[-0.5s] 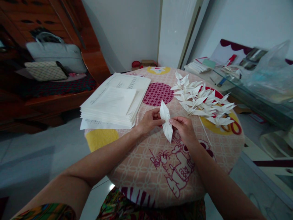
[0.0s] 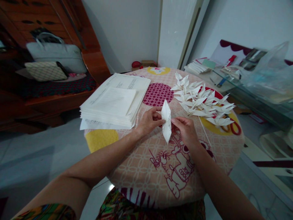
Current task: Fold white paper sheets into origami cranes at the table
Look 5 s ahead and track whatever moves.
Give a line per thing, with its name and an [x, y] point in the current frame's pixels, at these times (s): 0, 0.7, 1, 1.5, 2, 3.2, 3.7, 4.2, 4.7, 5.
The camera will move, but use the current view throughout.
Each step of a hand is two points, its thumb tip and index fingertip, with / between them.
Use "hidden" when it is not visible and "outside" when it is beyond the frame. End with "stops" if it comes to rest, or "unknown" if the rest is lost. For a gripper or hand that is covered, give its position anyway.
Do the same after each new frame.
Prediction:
left hand: [167, 122]/[164, 112] [166, 122]/[161, 117] [167, 122]/[163, 118] [166, 122]/[164, 121] [171, 121]/[167, 120] [170, 122]/[168, 121] [165, 126]/[168, 121] [168, 123]/[168, 121] [165, 121]/[165, 118] [164, 120]/[164, 117]
right hand: [171, 120]/[171, 126] [169, 123]/[172, 127] [170, 124]/[172, 127] [170, 125]/[172, 128] [167, 125]/[170, 129] [167, 127]/[169, 129] [165, 128]/[168, 129] [165, 128]/[168, 129] [165, 124]/[170, 125] [166, 123]/[170, 124]

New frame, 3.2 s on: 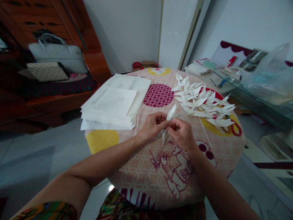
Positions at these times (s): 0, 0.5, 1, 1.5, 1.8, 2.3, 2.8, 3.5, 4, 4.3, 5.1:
left hand: [170, 123]/[169, 122] [165, 126]/[168, 122] [169, 124]/[168, 122] [165, 122]/[165, 118] [165, 121]/[165, 118] [166, 120]/[166, 118] [168, 120]/[166, 118] [171, 121]/[166, 120] [171, 119]/[164, 119] [171, 120]/[166, 120] [170, 121]/[168, 117]
right hand: [167, 128]/[169, 130] [165, 129]/[168, 129] [165, 128]/[169, 130] [166, 124]/[170, 126] [167, 123]/[171, 125] [170, 122]/[170, 125] [170, 122]/[170, 126] [169, 123]/[170, 126] [169, 122]/[169, 123] [169, 122]/[169, 123] [171, 125]/[168, 124]

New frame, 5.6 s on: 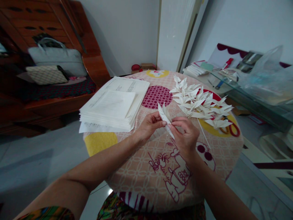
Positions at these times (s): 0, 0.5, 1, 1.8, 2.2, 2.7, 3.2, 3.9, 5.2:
right hand: [171, 124]/[171, 126] [169, 124]/[172, 125] [170, 123]/[172, 124] [171, 126]/[172, 120] [170, 127]/[170, 117] [172, 127]/[170, 120] [172, 128]/[167, 124] [171, 126]/[170, 121] [172, 124]/[171, 121]

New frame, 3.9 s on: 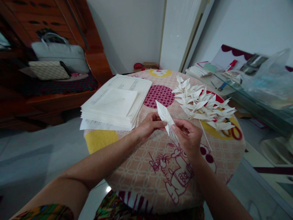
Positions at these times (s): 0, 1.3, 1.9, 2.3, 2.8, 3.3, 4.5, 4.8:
partly folded white paper crane: [168, 123] [169, 122] [168, 126] [170, 125] [168, 124] [168, 127] [168, 130] [168, 130]
left hand: [169, 125]/[168, 120] [171, 124]/[170, 120] [171, 125]/[171, 126] [171, 126]/[172, 125] [170, 125]/[169, 124] [165, 128]/[170, 121] [162, 132]/[163, 133] [163, 135]/[163, 136]
right hand: [173, 127]/[172, 121] [174, 124]/[173, 121] [174, 122]/[173, 120] [172, 124]/[174, 124] [173, 124]/[175, 121] [171, 127]/[172, 128] [171, 133]/[169, 136] [171, 135]/[169, 138]

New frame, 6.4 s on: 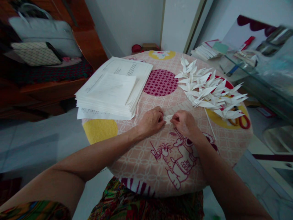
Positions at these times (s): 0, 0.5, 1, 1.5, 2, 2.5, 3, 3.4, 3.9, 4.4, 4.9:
partly folded white paper crane: [168, 118] [168, 118] [169, 120] [170, 118] [170, 119] [170, 119] [170, 119] [171, 114] [173, 112] stops
left hand: [164, 121]/[161, 124] [163, 121]/[162, 123] [163, 121]/[167, 120] [165, 124]/[167, 126] [161, 125]/[165, 127] [154, 126]/[157, 130] [165, 120]/[167, 116] [168, 119]/[162, 118] [176, 113]/[167, 116] [174, 111]/[169, 114] [173, 111]/[167, 105]
right hand: [173, 120]/[173, 122] [172, 120]/[173, 122] [172, 120]/[172, 122] [171, 122]/[172, 122] [177, 121]/[175, 121] [180, 121]/[175, 120] [173, 121]/[174, 120] [174, 119]/[178, 122] [176, 113]/[174, 117] stops

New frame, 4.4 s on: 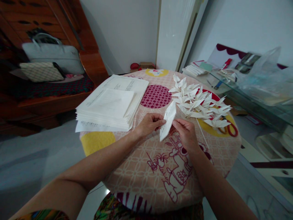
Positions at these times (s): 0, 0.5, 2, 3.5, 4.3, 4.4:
left hand: [168, 122]/[164, 125] [167, 122]/[162, 117] [169, 123]/[167, 121] [171, 124]/[169, 125] [169, 124]/[165, 121] [169, 124]/[167, 123]

